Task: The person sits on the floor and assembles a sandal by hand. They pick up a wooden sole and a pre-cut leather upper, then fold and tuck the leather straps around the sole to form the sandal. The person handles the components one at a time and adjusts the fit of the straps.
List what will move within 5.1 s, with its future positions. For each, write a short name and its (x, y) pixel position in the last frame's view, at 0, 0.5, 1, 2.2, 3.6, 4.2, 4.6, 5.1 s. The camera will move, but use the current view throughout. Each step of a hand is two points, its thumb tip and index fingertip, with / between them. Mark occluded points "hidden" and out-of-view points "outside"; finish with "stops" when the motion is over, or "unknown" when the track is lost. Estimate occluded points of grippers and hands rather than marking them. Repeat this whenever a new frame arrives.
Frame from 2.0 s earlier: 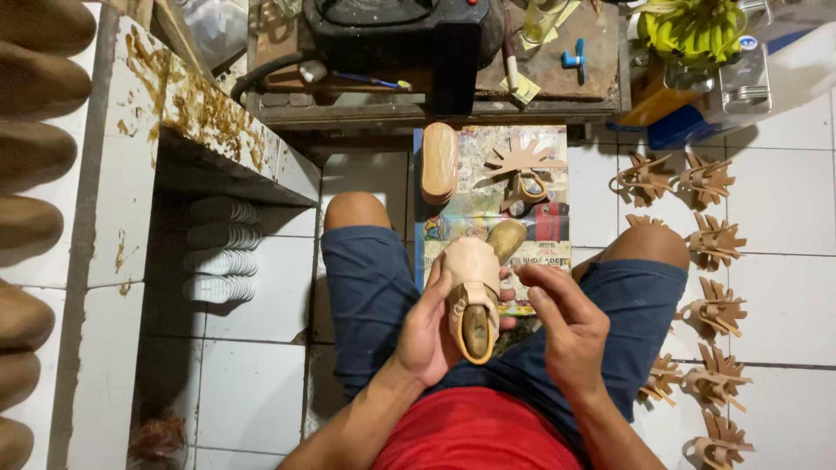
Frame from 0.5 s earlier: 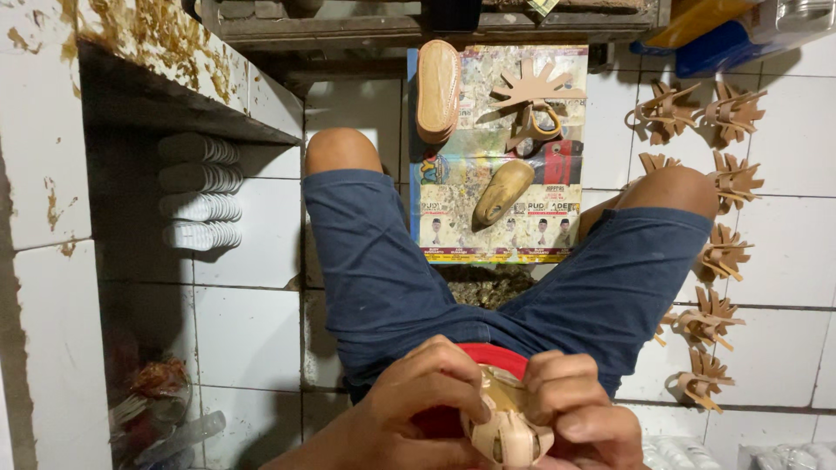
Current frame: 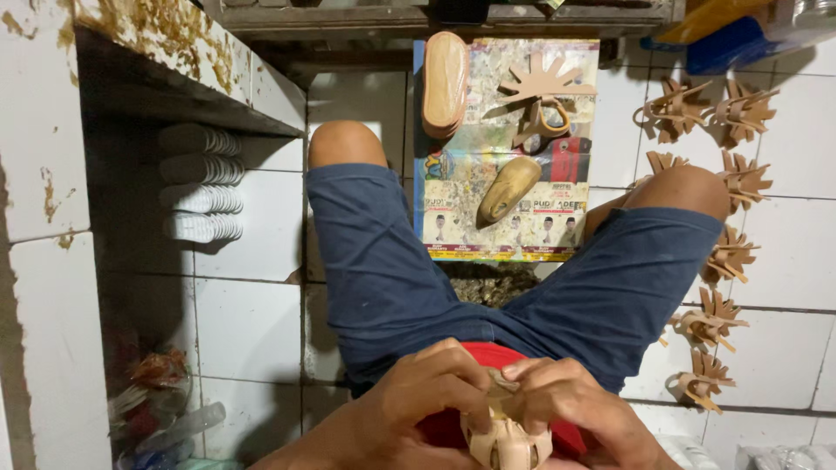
tan leather sandal on a last: (507, 428) (511, 349) (467, 321) (478, 342) (472, 358) (466, 324) (468, 320) (473, 266)
left hand: outside/(483, 413) (501, 409)/(487, 313) (439, 308)/(465, 234) (481, 336)/(481, 257) (452, 305)/(496, 277) (433, 272)/(486, 274) (440, 275)/(476, 248) (453, 259)/(467, 209)
right hand: (554, 465)/(559, 399) (526, 364)/(557, 296) (538, 314)/(529, 292) (520, 301)/(513, 292) (525, 323)/(508, 314) (513, 294)/(498, 260) (511, 299)/(496, 263) (502, 292)/(476, 257)

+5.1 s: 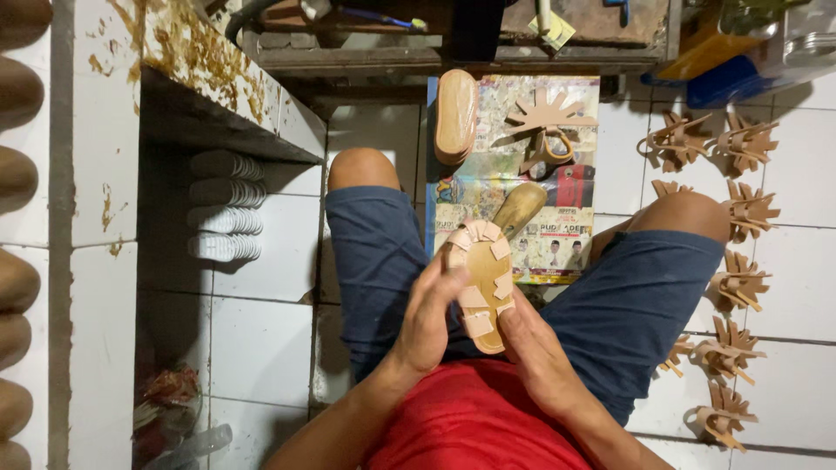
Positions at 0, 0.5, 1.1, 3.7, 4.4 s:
tan leather sandal on a last: (482, 285) (483, 278) (488, 271) (294, 188) (294, 188)
left hand: (463, 274)/(477, 229) (460, 262)/(484, 242) (458, 245)/(467, 224) (327, 59)/(326, 51) outside
right hand: (510, 309)/(486, 276) (503, 307)/(502, 265) (501, 303)/(510, 258) unknown

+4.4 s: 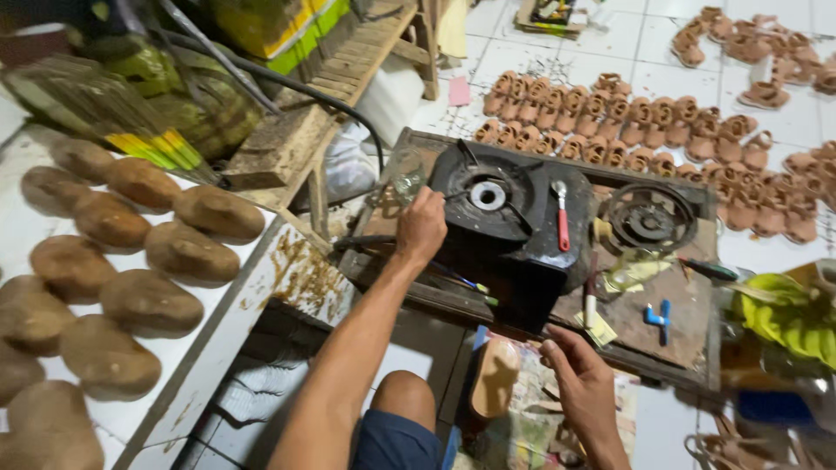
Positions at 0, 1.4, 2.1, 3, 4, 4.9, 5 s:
black stove pan support: (487, 196) (766, 383) (673, 208) stops
tan sandal sole: (496, 375) (496, 375) hidden hidden (499, 366) (497, 371) (469, 357)
left hand: (443, 195)/(443, 199) (708, 357)/(709, 351) (532, 351)/(536, 339) (524, 346)/(524, 347) (509, 375)/(494, 331) (505, 366)/(499, 341) (487, 350)/(490, 338)
right hand: (548, 347)/(548, 330) (800, 457)/(815, 453) (708, 236)/(710, 238) (639, 314)/(628, 312) (548, 438)/(542, 466) (521, 395)/(519, 386) (512, 389)/(520, 376)

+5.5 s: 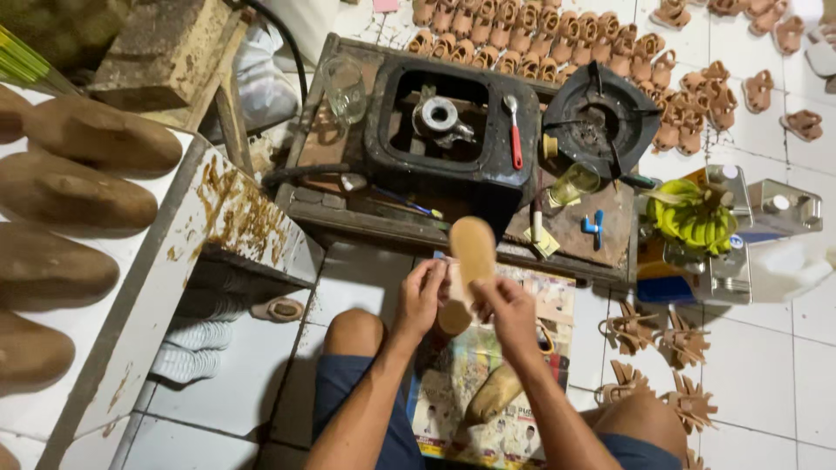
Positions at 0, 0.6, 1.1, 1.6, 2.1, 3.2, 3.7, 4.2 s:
tan sandal sole: (473, 258) (491, 137) (481, 133) (482, 136) (482, 136) (482, 136) (482, 136) (429, 129)
left hand: (453, 269)/(455, 261) (464, 300)/(461, 253) (470, 301)/(453, 285) (465, 301)/(450, 273) (470, 309)/(468, 296) (430, 311)/(424, 324) (462, 199)/(452, 181) (420, 150)/(421, 148)
right hand: (480, 283)/(476, 290) (486, 146)/(493, 147) (473, 140)/(491, 135) (523, 280)/(526, 267) (506, 391)/(515, 377) (554, 248)/(559, 240) (549, 128)/(556, 151) (539, 147)/(544, 154)

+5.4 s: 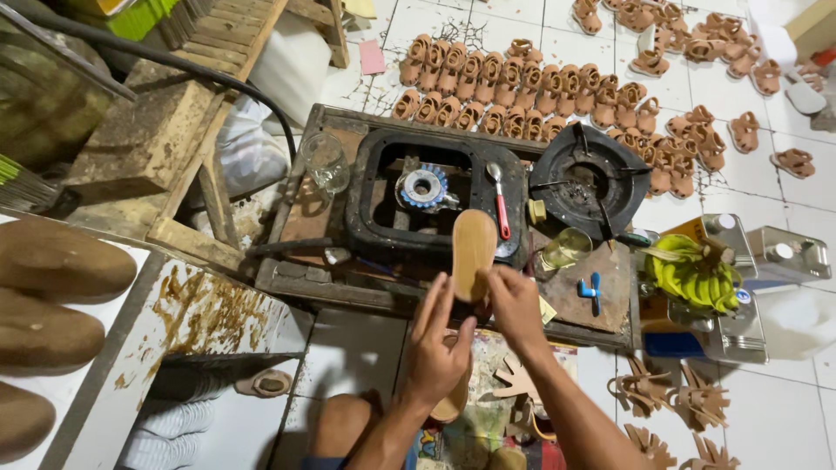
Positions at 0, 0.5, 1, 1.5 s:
tan sandal sole: (473, 255) (466, 202) stops
left hand: (464, 319)/(448, 282) (419, 342)/(418, 326) (421, 341)/(421, 326) (426, 339)/(425, 324)
right hand: (483, 267)/(477, 284) (465, 200)/(478, 216) (529, 207)/(537, 183) (529, 218)/(532, 197)

